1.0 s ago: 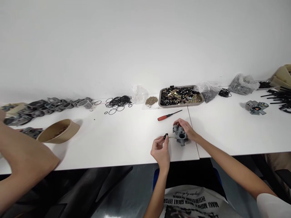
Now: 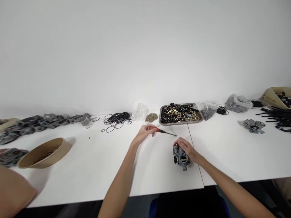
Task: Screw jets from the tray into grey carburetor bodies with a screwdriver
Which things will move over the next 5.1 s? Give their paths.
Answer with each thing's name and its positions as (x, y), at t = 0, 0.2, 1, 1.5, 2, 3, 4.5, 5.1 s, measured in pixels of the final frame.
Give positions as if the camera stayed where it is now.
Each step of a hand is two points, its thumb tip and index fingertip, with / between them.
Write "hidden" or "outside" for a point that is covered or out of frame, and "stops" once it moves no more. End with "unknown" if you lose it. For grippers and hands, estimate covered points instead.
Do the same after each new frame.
red-handled screwdriver: (162, 131) (143, 126) (135, 124) (147, 125) (161, 131) stops
left hand: (157, 129)/(157, 129) (137, 120)/(136, 122) (131, 120)/(129, 122) (140, 120)/(139, 123) (156, 123)/(154, 126) (159, 125)/(157, 126) (154, 126)/(156, 127) unknown
right hand: (177, 141)/(174, 148) (177, 141)/(173, 148) (176, 141)/(173, 148) (177, 140)/(176, 138) (176, 142)/(176, 141) (177, 142)/(179, 143) (188, 119)/(185, 120) (179, 123)/(178, 123)

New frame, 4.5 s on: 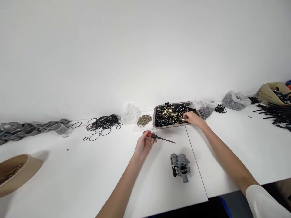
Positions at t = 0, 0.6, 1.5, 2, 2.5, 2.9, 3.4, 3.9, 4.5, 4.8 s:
red-handled screwdriver: (159, 137) (157, 137) (155, 135) (155, 134) (155, 134) (157, 135) (155, 141) (162, 158) (169, 158) (174, 163)
small brass disc: hidden hidden (179, 118) (182, 155) (183, 166) (185, 169) (184, 169) stops
right hand: (186, 120)/(183, 120) (177, 124)/(176, 125) (179, 119)/(178, 117) (182, 154)/(182, 152) (184, 168)/(180, 165) (181, 158)/(178, 151) (189, 182)/(173, 159) (183, 182)/(172, 174) stops

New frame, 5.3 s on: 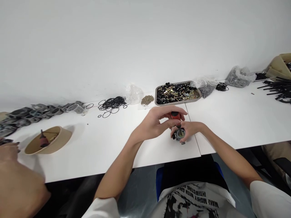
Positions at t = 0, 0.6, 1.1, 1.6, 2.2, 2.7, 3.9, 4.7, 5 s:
red-handled screwdriver: (176, 122) (177, 125) (177, 124) (177, 123) (180, 124) stops
left hand: (183, 121)/(187, 117) (181, 125)/(180, 118) (179, 123)/(179, 115) (180, 124)/(181, 116) (184, 121)/(179, 105) (188, 126)/(175, 110) (189, 125)/(184, 105) (190, 125)/(186, 101) (190, 127)/(187, 108)
right hand: (180, 142)/(171, 138) (180, 142)/(171, 137) (180, 142)/(171, 138) (180, 142)/(172, 138) (193, 109)/(186, 104) (178, 113)/(179, 122) (176, 112)/(187, 115) stops

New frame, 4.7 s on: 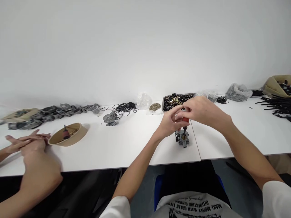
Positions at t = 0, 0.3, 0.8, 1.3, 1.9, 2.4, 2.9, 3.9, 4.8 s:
red-handled screwdriver: (185, 124) (185, 124) (183, 124) (183, 126) (161, 119) (170, 123) (174, 122) (177, 123) (184, 126)
left hand: (190, 124)/(188, 107) (191, 126)/(189, 112) (191, 124)/(185, 113) (186, 122)/(187, 118) (154, 109)/(154, 107) (167, 115)/(166, 112) (174, 116)/(173, 113) (180, 118)/(176, 115) (187, 124)/(190, 118)
right hand: (181, 114)/(189, 117) (181, 115)/(188, 116) (182, 112)/(183, 118) (186, 141)/(182, 133) (182, 138)/(183, 137) (183, 134)/(182, 135) stops

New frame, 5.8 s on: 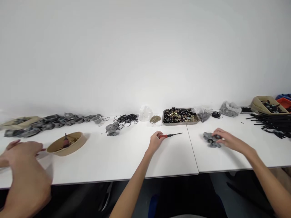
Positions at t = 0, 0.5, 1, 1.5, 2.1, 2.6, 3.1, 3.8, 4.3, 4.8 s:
grey carburetor body: (212, 140) (249, 127) (246, 126) stops
grey carburetor body: (113, 128) (113, 128) (111, 129) (141, 137) (183, 147) stops
thin brass shaft: hidden hidden hidden hidden hidden hidden hidden (173, 116) (162, 123) (163, 123)
left hand: (165, 136)/(163, 135) (149, 137)/(154, 136) (120, 125)/(120, 124) unknown
right hand: (216, 140)/(212, 138) (246, 121)/(247, 122) (216, 137)/(216, 133) (210, 139)/(209, 136) (207, 138)/(206, 135) (181, 113)/(180, 114) (180, 112)/(179, 114) (175, 116)/(174, 117) (180, 116)/(180, 117) (179, 113)/(178, 111)

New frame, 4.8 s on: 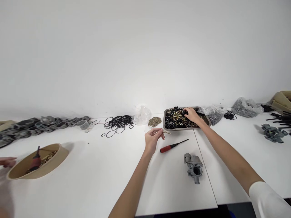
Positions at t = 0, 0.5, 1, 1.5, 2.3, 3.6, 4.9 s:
red-handled screwdriver: (173, 146) (173, 146) (173, 146) (173, 146) (173, 146) (173, 146) (135, 130)
thin brass shaft: (166, 132) (166, 133) (167, 132) (187, 149) (184, 168) (193, 172) hidden
black plastic lever: hidden (184, 114) (185, 123) (185, 146) (175, 157) (185, 165) (189, 169)
left hand: (164, 129)/(162, 130) (163, 128)/(161, 130) (165, 128)/(163, 129) (188, 147)/(190, 146) (182, 164)/(179, 162) (192, 176)/(191, 166) (131, 125)/(130, 128)
right hand: (185, 114)/(183, 111) (185, 114)/(181, 113) (186, 125)/(182, 122) (189, 155)/(187, 155) (189, 148)/(184, 156) (189, 148)/(187, 158) (191, 122)/(188, 121)

